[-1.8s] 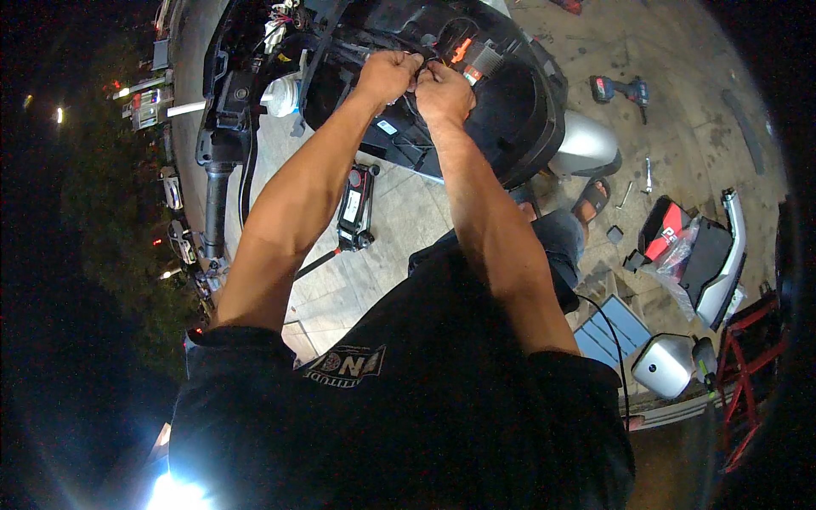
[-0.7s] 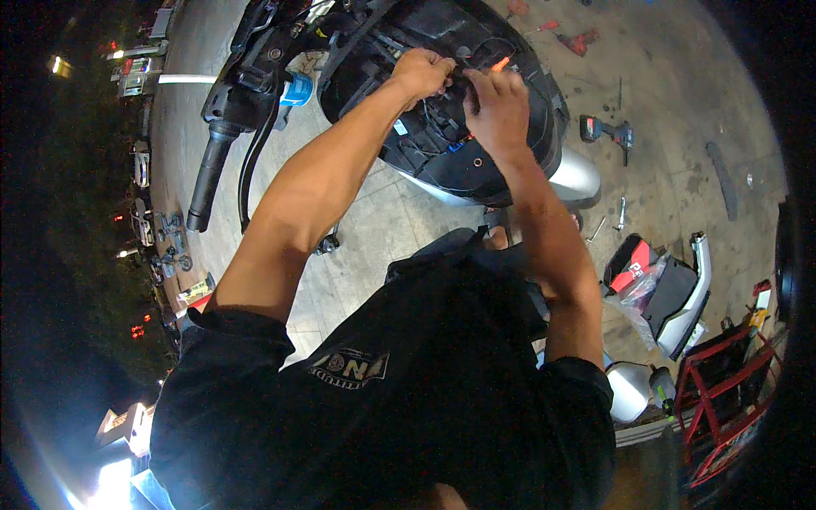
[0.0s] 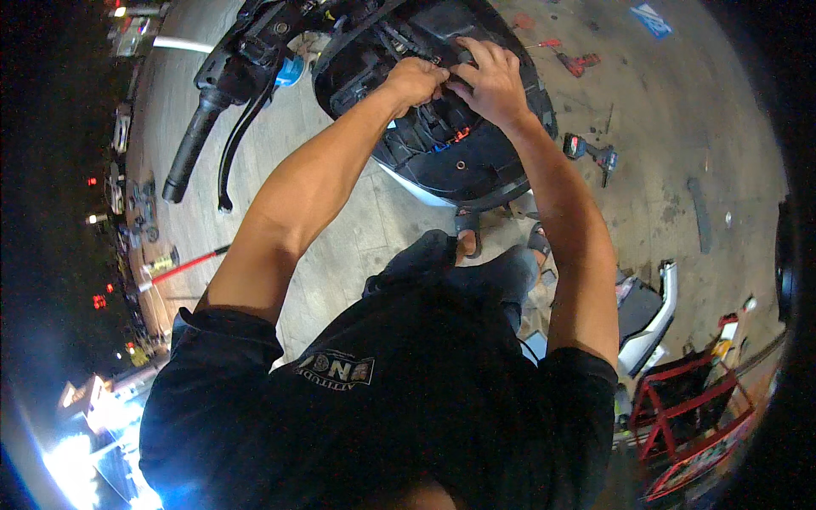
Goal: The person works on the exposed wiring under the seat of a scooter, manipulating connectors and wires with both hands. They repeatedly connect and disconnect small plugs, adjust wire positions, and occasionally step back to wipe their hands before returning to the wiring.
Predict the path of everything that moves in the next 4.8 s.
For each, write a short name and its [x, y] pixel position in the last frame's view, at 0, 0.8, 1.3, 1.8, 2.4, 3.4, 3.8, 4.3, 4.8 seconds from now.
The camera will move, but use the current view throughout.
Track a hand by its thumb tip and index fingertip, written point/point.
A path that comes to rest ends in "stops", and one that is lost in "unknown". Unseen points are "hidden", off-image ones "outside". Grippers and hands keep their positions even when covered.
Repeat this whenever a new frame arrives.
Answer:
left hand: [449, 72]/[444, 86] [440, 87]/[438, 96] [439, 87]/[434, 83] [419, 128]/[409, 119] [458, 174]/[447, 162] [435, 81]/[429, 78] [433, 77]/[425, 79] [434, 82]/[428, 75] [438, 84]/[432, 77]

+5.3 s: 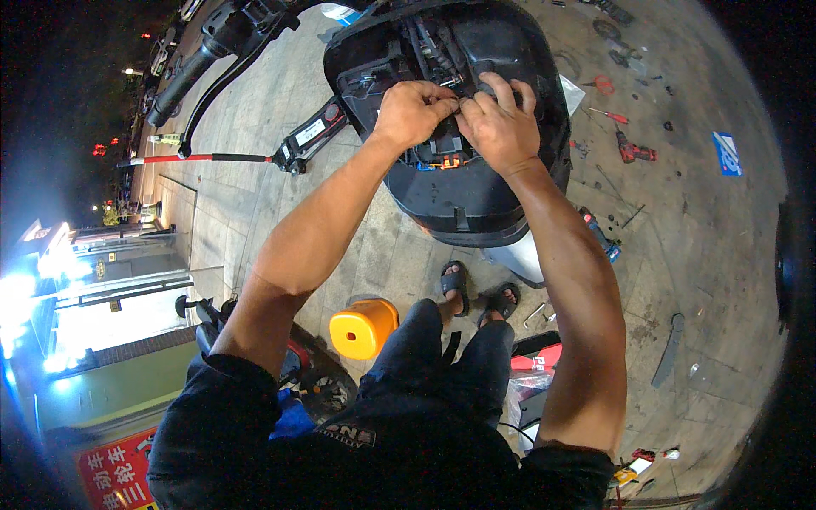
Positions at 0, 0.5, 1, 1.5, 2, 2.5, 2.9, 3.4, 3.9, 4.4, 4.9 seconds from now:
black wiring harness with connectors: [458, 106] [455, 105] [453, 104] [456, 105] [453, 109] [450, 109] [447, 109] [447, 106] [447, 107] [454, 99] [468, 88]
left hand: [451, 106]/[446, 98] [452, 106]/[446, 99] [437, 113]/[437, 95] [446, 118]/[442, 96] [456, 130]/[443, 95] [441, 128]/[431, 98] [440, 127]/[430, 99] [439, 128]/[431, 100] [419, 117]/[411, 95] [424, 83]/[424, 66] [468, 69]/[479, 63]

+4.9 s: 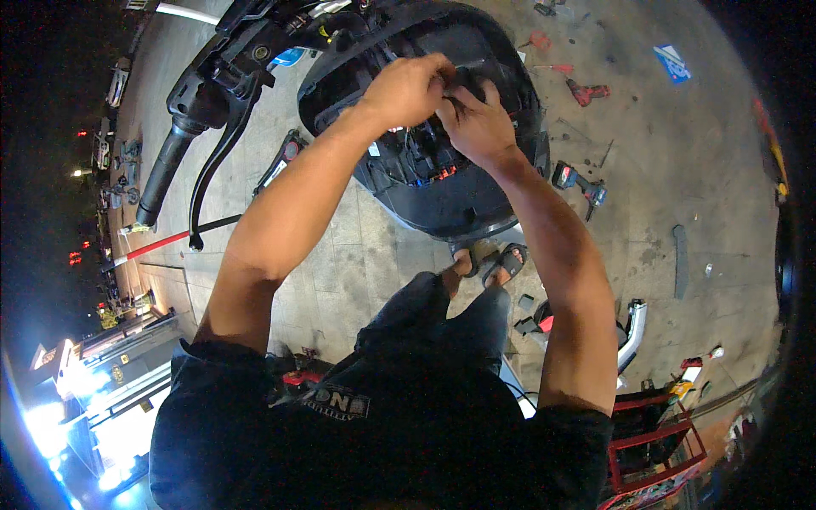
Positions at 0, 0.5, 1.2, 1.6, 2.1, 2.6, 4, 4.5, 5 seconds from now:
black wiring harness with connectors: [442, 97] [430, 99] [435, 103] [442, 118] hidden hidden [421, 121] stops
left hand: [441, 80]/[447, 71] [422, 91]/[423, 75] [426, 104]/[431, 86] [425, 120]/[439, 117] [402, 122]/[406, 126] [407, 127]/[419, 123] [399, 115]/[413, 107] [405, 103]/[399, 95] [411, 105]/[391, 96]
right hand: [447, 114]/[447, 111] [445, 114]/[446, 109] [443, 124]/[445, 91] [444, 123]/[449, 75] [448, 113]/[444, 78] [441, 117]/[451, 75] [423, 123]/[419, 118] [429, 126]/[427, 125] [427, 130]/[423, 128]

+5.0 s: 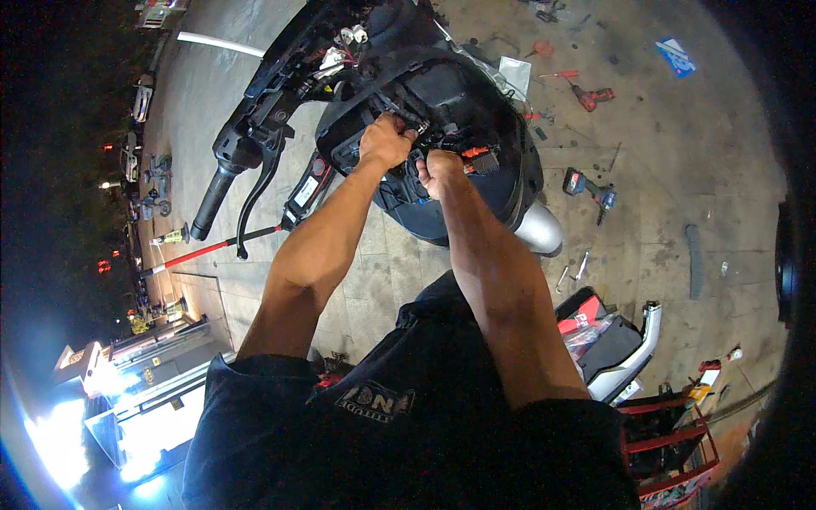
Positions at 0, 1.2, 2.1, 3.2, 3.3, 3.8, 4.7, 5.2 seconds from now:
left hand: [412, 133]/[396, 126] [416, 132]/[400, 123] [420, 139]/[402, 133] [416, 141]/[398, 135] [417, 141]/[397, 135] [420, 145]/[401, 141] [416, 146]/[409, 146] [416, 143]/[405, 140]

